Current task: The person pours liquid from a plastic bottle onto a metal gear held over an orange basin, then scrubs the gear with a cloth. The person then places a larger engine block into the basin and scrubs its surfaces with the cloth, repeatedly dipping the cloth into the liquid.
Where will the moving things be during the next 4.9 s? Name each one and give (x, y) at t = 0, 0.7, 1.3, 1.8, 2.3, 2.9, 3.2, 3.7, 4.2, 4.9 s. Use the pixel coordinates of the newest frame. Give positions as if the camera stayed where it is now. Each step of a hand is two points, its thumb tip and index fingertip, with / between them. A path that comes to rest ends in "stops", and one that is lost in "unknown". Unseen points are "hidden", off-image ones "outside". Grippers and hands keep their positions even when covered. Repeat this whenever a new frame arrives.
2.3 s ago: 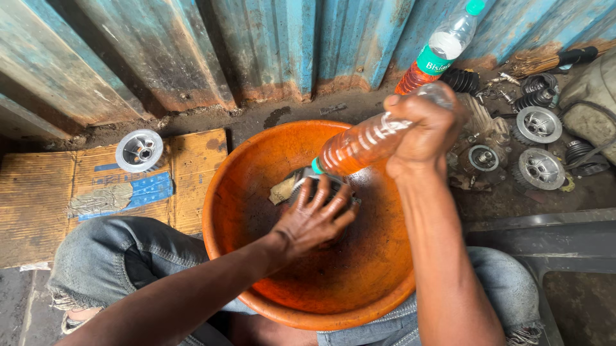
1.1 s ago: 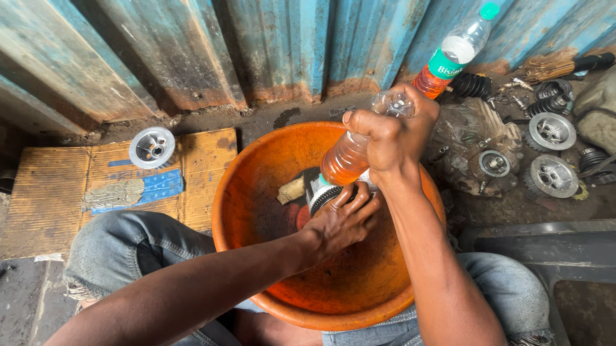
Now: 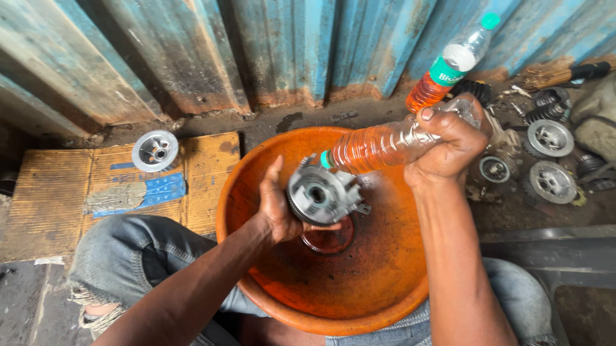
unlabeled plastic bottle with green cap: (393, 143) (387, 143) (371, 150) (362, 160) (360, 161) (356, 169) (358, 169) (366, 166) (372, 158) (369, 163)
slotted metal clutch basket gear: (321, 195) (344, 195) (339, 194) (335, 194) (329, 191) (325, 189) (326, 188) (329, 189) (338, 201) (334, 205)
left hand: (277, 154)/(331, 171) (316, 168)/(346, 178) (311, 154)/(344, 166) (306, 155)/(335, 165) (298, 154)/(330, 167) (303, 152)/(322, 161) (304, 154)/(326, 162) (308, 158)/(328, 166) (319, 161)/(340, 174) (319, 167)/(340, 178)
right hand: (433, 115)/(447, 119) (408, 122)/(429, 122) (395, 123)/(414, 124) (380, 131)/(399, 127) (383, 135)/(398, 130) (367, 144)/(385, 138) (367, 140)/(385, 137) (375, 136)/(391, 132) (404, 125)/(411, 117) (401, 130)/(408, 127)

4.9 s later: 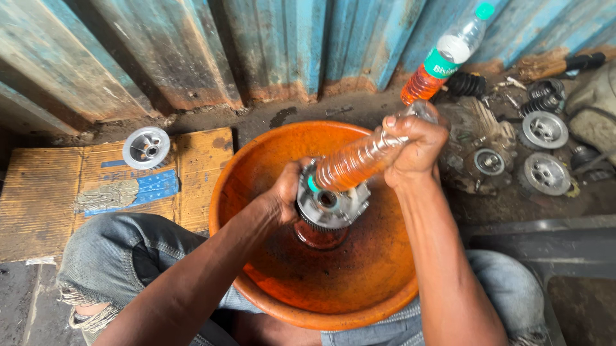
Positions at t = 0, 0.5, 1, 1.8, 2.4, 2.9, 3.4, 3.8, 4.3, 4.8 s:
unlabeled plastic bottle with green cap: (366, 157) (363, 154) (366, 156) (362, 158) (361, 160) (361, 158) (361, 161) (363, 158) (401, 143) (374, 155)
slotted metal clutch basket gear: (331, 199) (327, 195) (332, 193) (321, 187) (314, 185) (316, 186) (317, 187) (317, 187) (300, 174) (315, 181)
left hand: (316, 161)/(337, 172) (315, 157)/(336, 164) (313, 150)/(337, 163) (308, 148)/(318, 164) (299, 144)/(320, 159) (305, 143)/(320, 161) (307, 145)/(319, 160) (305, 150)/(315, 164) (272, 139)/(300, 141) (300, 143)/(318, 156)
right hand: (398, 123)/(406, 119) (397, 121)/(405, 116) (396, 121)/(407, 117) (384, 126)/(399, 126) (384, 129)/(398, 125) (376, 129)/(388, 124) (369, 133)/(381, 131) (375, 130)/(388, 124) (461, 107)/(464, 110) (395, 131)/(405, 129)

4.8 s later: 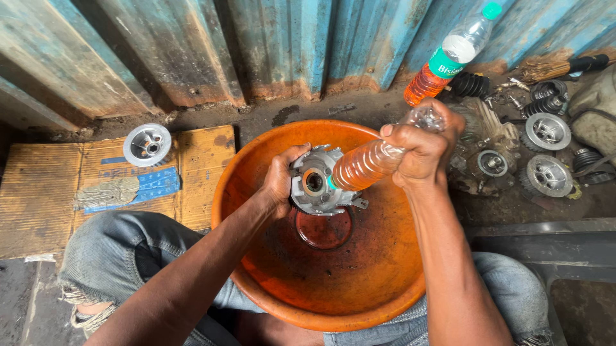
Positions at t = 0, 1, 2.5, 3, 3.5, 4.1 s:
unlabeled plastic bottle with green cap: (379, 157) (372, 159) (395, 148) (390, 145) (399, 146) (393, 144)
slotted metal clutch basket gear: (319, 182) (323, 182) (305, 169) (345, 200) (332, 188) (320, 183)
left hand: (305, 144)/(322, 156) (320, 145)/(320, 164) (279, 135)/(305, 148) (319, 171)/(345, 186) (304, 155)/(335, 163) (284, 151)/(327, 156)
right hand: (401, 132)/(411, 131) (398, 130)/(407, 125) (435, 123)/(448, 120) (413, 121)/(433, 109) (420, 127)/(438, 121) (438, 104)/(450, 112)

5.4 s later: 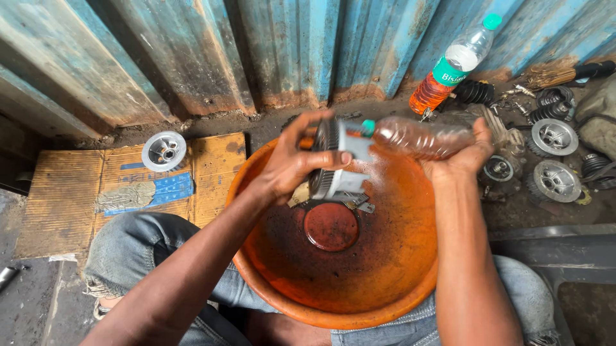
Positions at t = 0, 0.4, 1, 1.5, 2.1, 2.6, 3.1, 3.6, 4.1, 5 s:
unlabeled plastic bottle with green cap: (422, 138) (436, 138) (416, 143) (412, 147) (405, 147) (411, 144) (420, 133) (446, 127) (436, 143) (417, 146)
slotted metal clutch basket gear: (341, 160) (325, 185) (336, 191) (331, 191) (340, 196) (320, 175) (317, 171) (348, 164) (340, 155) (336, 162)
left hand: (344, 163)/(329, 114) (345, 193)/(321, 142) (347, 204)/(324, 161) (336, 174)/(317, 169) (330, 162)/(333, 174) (286, 156)/(331, 160) (281, 143)/(332, 147) (350, 158)/(337, 127) (349, 183)/(319, 121) (354, 175)/(337, 126)
right hand: (483, 120)/(450, 116) (503, 132)/(467, 121) (458, 107)/(471, 116) (446, 108)/(461, 107) (433, 111)/(445, 107) (461, 100)/(470, 107) (493, 97)/(479, 99) (514, 119)/(480, 107) (490, 137)/(462, 128) (448, 124)/(430, 125)

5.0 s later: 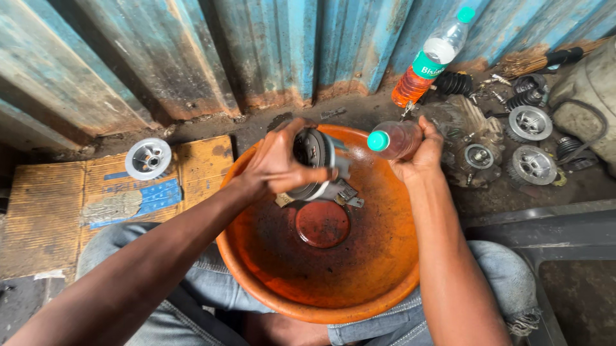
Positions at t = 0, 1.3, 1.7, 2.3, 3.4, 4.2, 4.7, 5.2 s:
unlabeled plastic bottle with green cap: (397, 139) (327, 132) (301, 141) (298, 144) (305, 148) (315, 147) (310, 150) (307, 155)
slotted metal clutch basket gear: (316, 163) (154, 142) (126, 134) (131, 144) (87, 164) (52, 148) (172, 153) (168, 169)
left hand: (334, 175)/(315, 126) (178, 148)/(159, 118) (138, 141)/(127, 120) (155, 151)/(124, 128) (109, 158)/(55, 148) (65, 145)/(30, 126) (157, 138)/(159, 125) (146, 155)/(152, 144)
right hand: (425, 115)/(407, 117) (332, 104)/(325, 112) (302, 114)/(297, 125) (298, 116)/(294, 125) (304, 120)/(301, 129) (314, 116)/(310, 126) (312, 121)/(307, 132) (308, 126)/(303, 136)

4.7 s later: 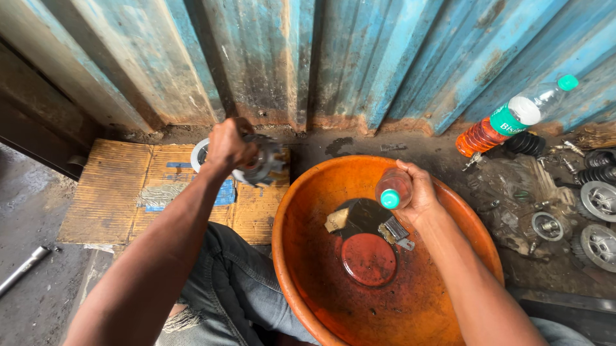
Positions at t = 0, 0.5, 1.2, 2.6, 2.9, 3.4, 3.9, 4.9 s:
unlabeled plastic bottle with green cap: (394, 189) (388, 194) (405, 190) (456, 139) (468, 149) stops
slotted metal clutch basket gear: (258, 161) (249, 175) (248, 177) (255, 180) stops
grimy metal engine block: (527, 208) (527, 208) (527, 208) (527, 208) (558, 216) (550, 208) (609, 205) (412, 199)
left hand: (248, 144)/(251, 131) (234, 157)/(239, 146) (257, 157)/(256, 130) (442, 153)/(424, 111) (435, 154)/(411, 120) (407, 194)/(402, 181) (398, 189)/(393, 181) (463, 194)/(416, 178)
right hand: (401, 161)/(392, 170) (396, 165)/(388, 173) (412, 162)/(404, 170) (469, 153)/(458, 156) (520, 205)/(535, 210) (509, 212)/(522, 216) outside (465, 171)/(456, 195)

